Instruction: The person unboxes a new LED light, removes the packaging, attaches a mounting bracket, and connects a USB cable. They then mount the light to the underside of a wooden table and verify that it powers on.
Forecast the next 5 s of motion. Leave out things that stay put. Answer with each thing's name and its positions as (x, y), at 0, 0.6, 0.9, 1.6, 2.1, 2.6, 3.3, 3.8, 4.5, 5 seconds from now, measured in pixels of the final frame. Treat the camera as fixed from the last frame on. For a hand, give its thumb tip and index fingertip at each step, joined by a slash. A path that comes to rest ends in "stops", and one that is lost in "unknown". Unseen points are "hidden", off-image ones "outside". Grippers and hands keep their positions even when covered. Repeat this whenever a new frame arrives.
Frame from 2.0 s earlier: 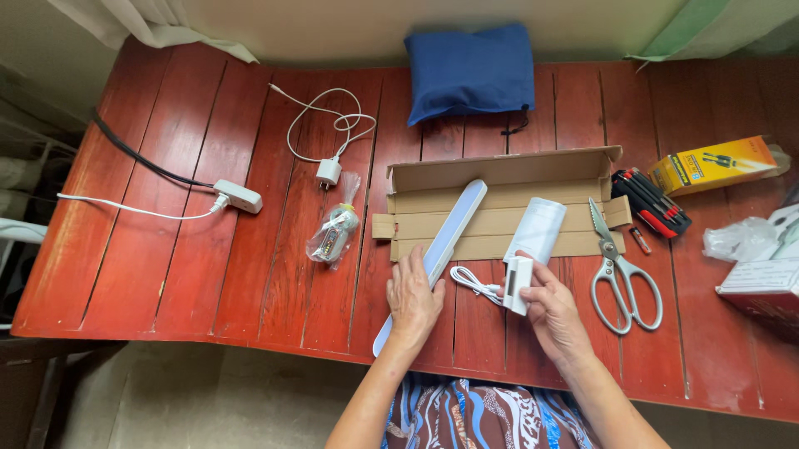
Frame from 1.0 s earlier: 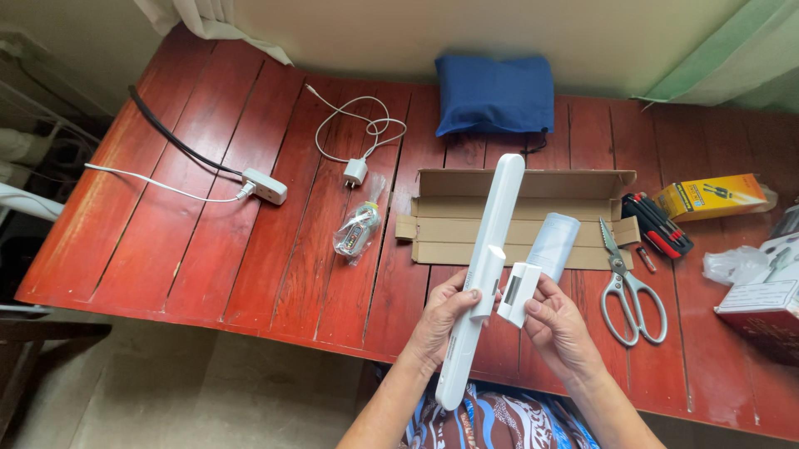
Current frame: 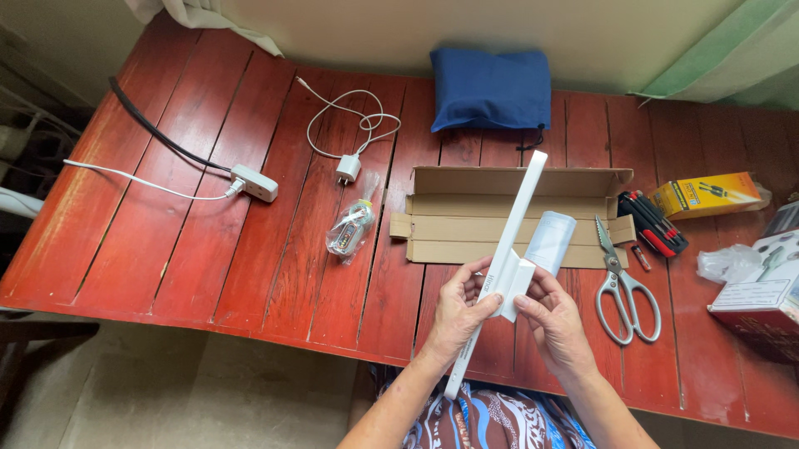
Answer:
white LED light bar: (498, 273) (473, 280) (470, 276) (457, 318) (453, 323) (455, 326) (450, 324) (454, 312) (467, 314) (469, 312)
white mounting bracket: (514, 289) (483, 278) (490, 279) (462, 314) (462, 320) (471, 321) (471, 316) (475, 303) (486, 304) (488, 302)
yellow adhesive backing paper: hidden (484, 278) (496, 275) (465, 313) (465, 317) (475, 316) hidden hidden (492, 299) (493, 299)
left hand: (501, 297)/(493, 259) (463, 279)/(486, 263) (472, 289)/(471, 261) (444, 327)/(470, 288) (445, 327)/(462, 309) (461, 328)/(461, 298) (469, 322)/(454, 290) (474, 317)/(452, 283) (481, 315)/(476, 286) (480, 314)/(474, 284)
right hand: (520, 300)/(522, 265) (512, 339)/(560, 297) (488, 324)/(504, 281) (483, 359)/(481, 334) (485, 370)/(481, 345) (491, 361)/(494, 340) (493, 343)/(490, 330) (495, 329)/(491, 318) (494, 344)/(503, 325) (505, 339)/(510, 327)

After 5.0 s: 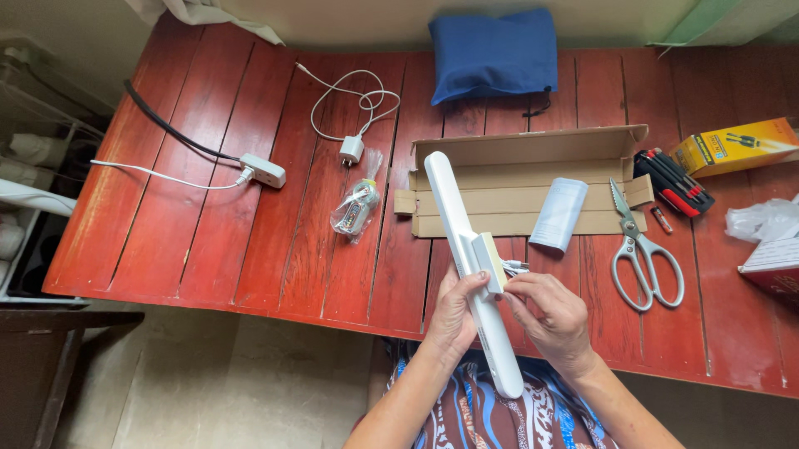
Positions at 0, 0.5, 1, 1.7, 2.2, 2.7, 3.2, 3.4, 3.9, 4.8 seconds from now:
white LED light bar: (472, 274) (469, 266) (468, 268) (482, 279) (477, 272) (483, 276) (486, 290) (486, 283) (510, 276) (470, 265)
white mounting bracket: (489, 263) (490, 262) (488, 262) (497, 266) (494, 264) (499, 269) (499, 272) (500, 265) (526, 259) (492, 256)
left hand: (482, 275)/(477, 248) (487, 275)/(475, 249) (484, 273)/(473, 247) (489, 276)/(489, 254) (490, 275)/(482, 248) (492, 279)/(492, 253) (490, 279)/(497, 260) (494, 274)/(487, 249) (508, 268)/(502, 250) (472, 283)/(456, 241)
right hand: (507, 297)/(511, 285) (511, 291)/(512, 282) (509, 292)/(509, 281) (514, 295)/(517, 287) (513, 297)/(517, 286) (519, 297)/(520, 291) (523, 291)/(518, 291) (520, 295)/(517, 276) (551, 265)/(542, 267) (495, 325)/(503, 263)

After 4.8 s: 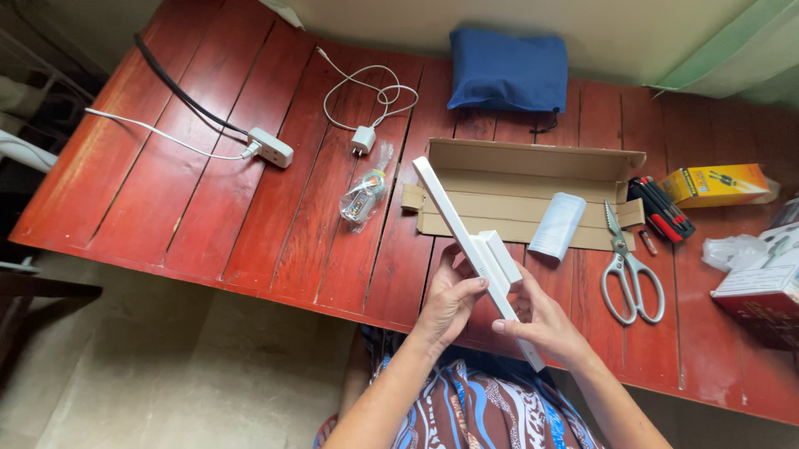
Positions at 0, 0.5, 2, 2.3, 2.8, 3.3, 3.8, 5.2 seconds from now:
white LED light bar: (479, 263) (473, 276) (451, 292) (441, 293) (446, 294) (447, 295) (448, 296) (458, 287)
white mounting bracket: (502, 257) hidden (459, 274) (455, 283) (460, 289) (461, 291) (461, 290) (465, 280)
coiled white USB cable: (520, 268) (520, 268) (478, 249) (481, 252) (482, 256) (482, 257) (481, 259) (496, 255)
left hand: (483, 280)/(469, 239) (447, 257)/(450, 255) (429, 279)/(429, 271) (419, 287)/(421, 262) (424, 290)/(427, 260) (425, 291)/(429, 259) (426, 291)/(429, 261) (449, 266)/(454, 240)
right hand: (498, 325)/(509, 266) (516, 311)/(482, 278) (490, 265)/(496, 254) (492, 265)/(497, 254) (495, 271)/(499, 259) (494, 273)/(499, 260) (493, 275)/(498, 263) (480, 310)/(484, 275)

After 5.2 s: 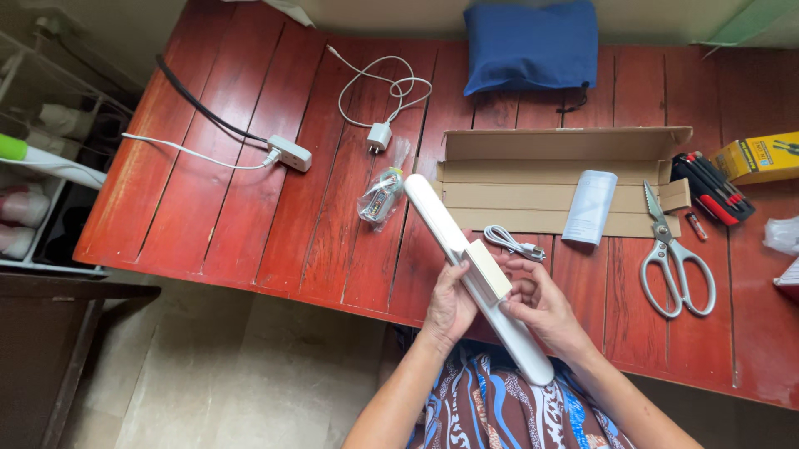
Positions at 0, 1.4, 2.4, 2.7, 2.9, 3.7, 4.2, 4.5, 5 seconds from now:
white LED light bar: (478, 279) (438, 293) (483, 278) (488, 283) (490, 283) (460, 276) (462, 281) (466, 287) (501, 296)
white mounting bracket: (486, 272) (450, 288) (502, 266) (507, 273) (509, 274) (472, 260) (469, 264) (478, 271) (516, 278)
yellow adhesive backing paper: (489, 268) (453, 285) (506, 261) (511, 269) (513, 269) (484, 270) (484, 270) (493, 265) (597, 249)
left hand: (466, 260)/(472, 231) (412, 276)/(431, 234) (479, 243)/(488, 236) (483, 250)/(496, 232) (485, 250)/(498, 232) (450, 245)/(459, 229) (448, 246)/(462, 235) (460, 247)/(478, 239) (503, 251)/(534, 251)
right hand: (503, 303)/(507, 265) (467, 339)/(479, 284) (526, 296)/(528, 281) (528, 306)/(533, 292) (528, 309)/(534, 296) (498, 272)/(499, 266) (493, 277)/(489, 269) (510, 266)/(504, 267) (617, 248)/(601, 246)

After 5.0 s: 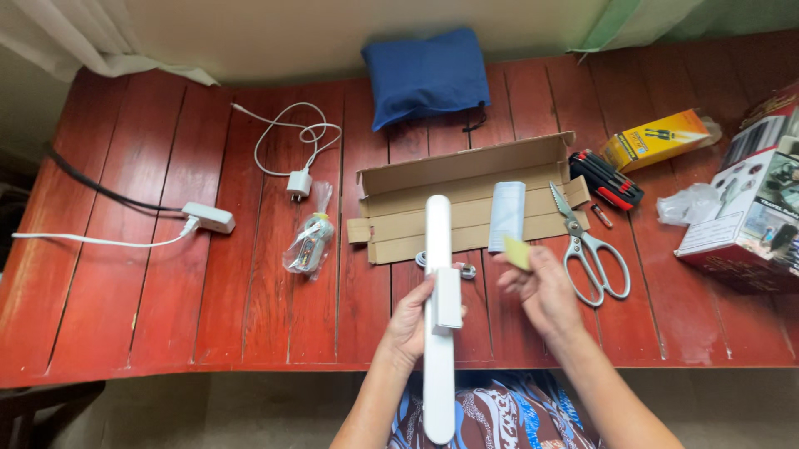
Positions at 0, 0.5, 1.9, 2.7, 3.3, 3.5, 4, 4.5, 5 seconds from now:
white LED light bar: (438, 318) (436, 305) (409, 334) (386, 285) (379, 266) (363, 275) (320, 305) (329, 311) (319, 314)
white mounting bracket: (448, 298) (441, 285) (405, 311) (398, 272) (385, 253) (368, 275) (330, 324) (340, 326) (330, 329)
yellow adhesive backing paper: (516, 253) (537, 215) (538, 224) stops
left hand: (430, 275)/(460, 268) (422, 270)/(450, 252) (381, 300)/(401, 273) (374, 274)/(382, 263) (384, 276)/(354, 261) (364, 296)/(341, 282) (318, 341)/(302, 331) (322, 340)/(318, 328) (315, 340)/(304, 334)
right hand: (532, 249)/(518, 249) (537, 234)/(538, 227) (413, 381)/(398, 313) (452, 334)/(452, 273) (448, 291)/(447, 263) (429, 303)/(437, 289) (395, 326)/(386, 289) (401, 322)/(392, 288) (388, 323)/(376, 292)

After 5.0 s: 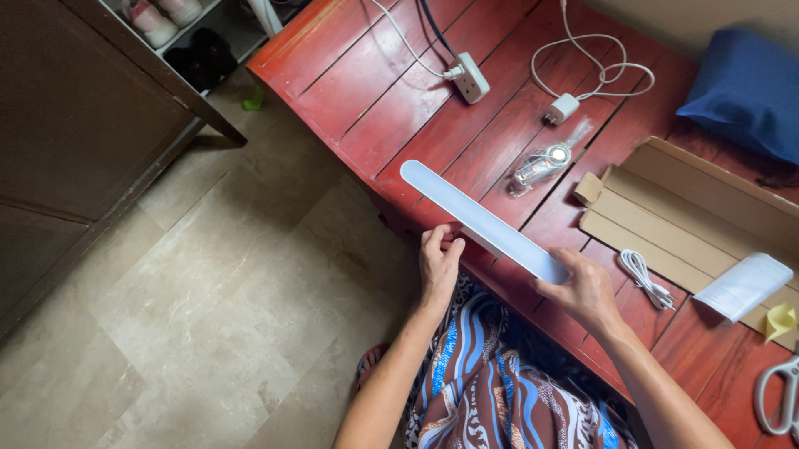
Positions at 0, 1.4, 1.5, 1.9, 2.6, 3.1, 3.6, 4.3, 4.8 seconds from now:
white LED light bar: (483, 223) (398, 186) (405, 183) (408, 137) (359, 53) (331, 65) (325, 61) (403, 93) (538, 156)
white mounting bracket: (481, 242) hidden hidden (397, 157) (354, 82) hidden hidden (314, 45) (314, 45)
left hand: (460, 239)/(453, 227) (348, 202)/(343, 197) (350, 192)/(346, 187) (376, 116)/(360, 97) (331, 43)/(316, 18) (325, 56)/(306, 43) (323, 61)/(304, 46) (367, 78)/(409, 30) (508, 115)/(568, 92)
right hand: (537, 282)/(547, 249) (470, 183)/(467, 154) (477, 200)/(477, 168) (444, 211)/(449, 186) (396, 144)/(406, 119) (375, 150)/(383, 115) (378, 145)/(380, 130) (459, 194)/(482, 129) (558, 251)/(618, 196)

